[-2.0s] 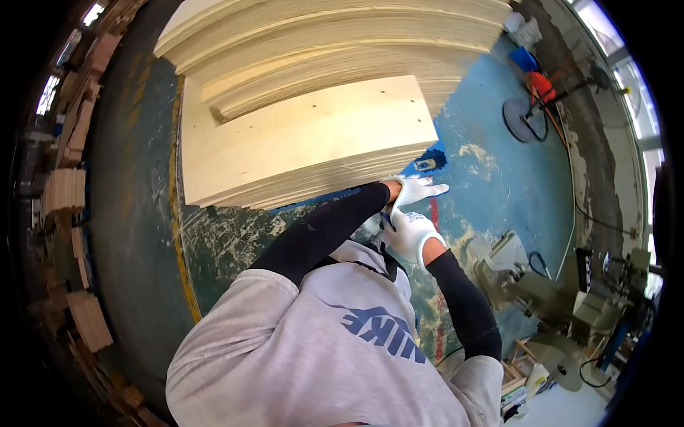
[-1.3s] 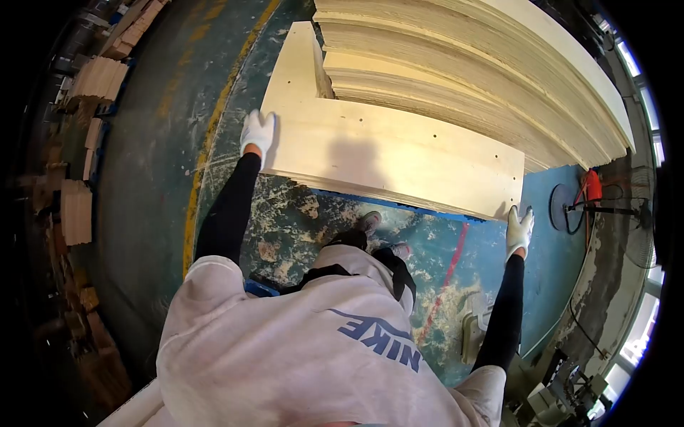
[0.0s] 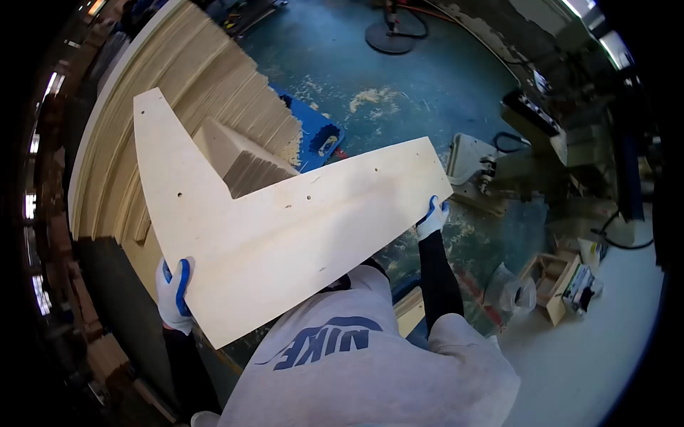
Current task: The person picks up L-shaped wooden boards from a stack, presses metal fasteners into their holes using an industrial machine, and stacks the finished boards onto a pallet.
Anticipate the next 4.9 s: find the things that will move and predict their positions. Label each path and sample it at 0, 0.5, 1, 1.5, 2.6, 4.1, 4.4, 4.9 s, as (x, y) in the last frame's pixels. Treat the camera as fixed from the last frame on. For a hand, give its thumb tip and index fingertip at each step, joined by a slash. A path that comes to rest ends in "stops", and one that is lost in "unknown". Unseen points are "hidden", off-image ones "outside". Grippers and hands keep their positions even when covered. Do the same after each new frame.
L-shaped wooden board: (289, 243) (435, 219) (427, 218) (398, 229) (392, 216) (400, 38) (390, 28) (394, 34)
left hand: (182, 263)/(186, 249) (439, 186)/(440, 181) (458, 186)/(454, 191) (436, 224)/(432, 230) (432, 178)/(427, 183) (422, 0)/(433, 7) outside/(434, 3) (427, 6)/(449, 11)
right hand: (432, 196)/(439, 192) (417, 261)/(434, 257) (392, 242)/(407, 256) (354, 242)/(368, 254) (360, 273)/(370, 265) (344, 85)/(361, 91) (325, 68)/(342, 80) (325, 76)/(343, 83)

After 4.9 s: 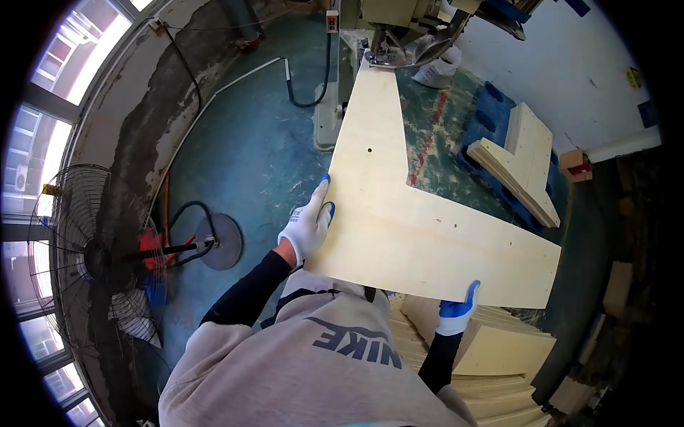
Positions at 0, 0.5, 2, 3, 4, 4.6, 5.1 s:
L-shaped wooden board: (417, 240) (426, 235) (418, 131) (435, 135) (429, 133) (352, 112) (341, 83)
left hand: (329, 209)/(324, 178) (332, 203)/(326, 174) (336, 95)/(334, 78) (334, 123)/(328, 101) (335, 122)/(326, 105) unknown
right hand: (479, 283)/(467, 268) (485, 280)/(473, 269) (491, 182)/(479, 171) (494, 180)/(483, 169) (491, 184)/(479, 173) (429, 136)/(418, 127) (415, 114)/(404, 108)

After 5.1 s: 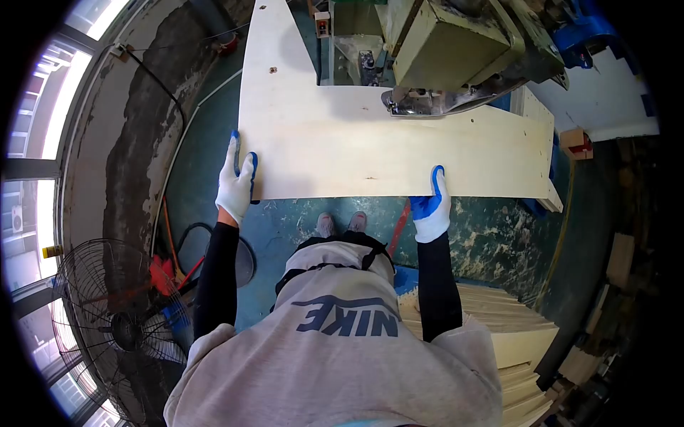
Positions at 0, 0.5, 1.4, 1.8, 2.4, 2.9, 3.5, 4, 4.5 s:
L-shaped wooden board: (358, 144) (359, 141) (318, 161) (283, 162) (283, 155) (283, 153) (245, 191) (246, 202) (242, 210)
left hand: (252, 158)/(237, 139) (251, 145)/(237, 126) (202, 176)/(192, 160) (181, 194)/(169, 179) (183, 174)/(171, 161) (183, 171)/(170, 161) (148, 227)/(145, 222) (153, 240)/(150, 235) (145, 246)/(146, 244)
right hand: (441, 173)/(429, 163) (437, 174)/(424, 164) (464, 192)/(448, 178) (433, 166)/(418, 156) (429, 167)/(416, 157) (454, 171)/(438, 158) (444, 177)/(431, 163) (413, 146)/(406, 134) (427, 153)/(426, 145)

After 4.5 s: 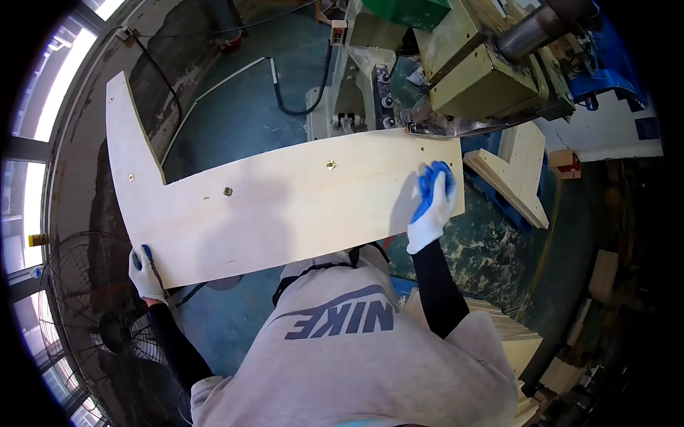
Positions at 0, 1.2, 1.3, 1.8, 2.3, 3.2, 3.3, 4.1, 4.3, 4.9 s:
L-shaped wooden board: (246, 213) (216, 237) (219, 237) (247, 233) (248, 212) (278, 223) (273, 217) (245, 199) (245, 195) (247, 193)
left hand: (143, 246)/(142, 243) (181, 243)/(172, 249) (182, 246)/(174, 252) (204, 239)/(197, 245) (190, 228)/(183, 234) (147, 239)/(156, 254) (140, 237)/(149, 253) (135, 231)/(139, 243) (137, 224)/(141, 235) (131, 220)/(140, 235)
right hand: (443, 173)/(440, 165) (396, 125)/(380, 125) (385, 124)/(370, 124) unknown

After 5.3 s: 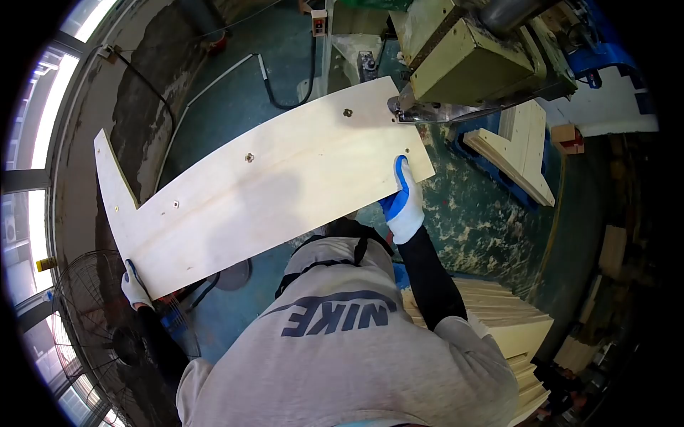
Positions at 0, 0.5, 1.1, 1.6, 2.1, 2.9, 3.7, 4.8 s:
L-shaped wooden board: (219, 211) (222, 206) (214, 208) (215, 200) (219, 196) (209, 200) (388, 197) (517, 184)
left hand: (126, 261)/(136, 276) (131, 256)/(140, 271) (126, 256)/(136, 272) (132, 261)/(143, 275) (131, 263)/(143, 277) (119, 271)/(130, 285) (339, 229)/(325, 231) (500, 209)/(491, 210)
right hand: (403, 161)/(395, 152) (404, 158)/(394, 149) (404, 160)/(395, 150) (381, 139)/(375, 134) (377, 140)/(370, 140) (381, 145)/(370, 142) (444, 204)/(446, 196) (568, 189)/(570, 187)

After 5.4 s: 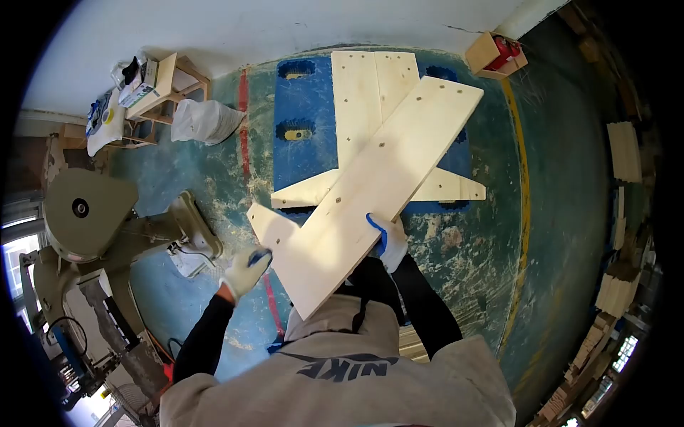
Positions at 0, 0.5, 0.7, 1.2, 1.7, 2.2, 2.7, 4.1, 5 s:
L-shaped wooden board: (353, 213) (343, 173) (341, 155) (344, 151) (356, 150) (348, 143) stops
L-shaped wooden board: (423, 417) (423, 417) (423, 417) (423, 417) (423, 417) (423, 417) (423, 417) (377, 409) (233, 374)
left hand: (269, 260)/(267, 254) (332, 169)/(327, 168) (335, 151)/(328, 150) (344, 141)/(327, 138) (350, 152)/(332, 145) (345, 292)/(338, 292) outside (442, 424)/(437, 417) (223, 424)/(221, 420)
right hand: (372, 215)/(373, 202) (370, 149)/(369, 146) (369, 139)/(371, 135) (415, 133)/(427, 125) (417, 137)/(430, 128) (380, 224)/(376, 222) (357, 345)/(354, 338) outside (231, 350)/(210, 338)

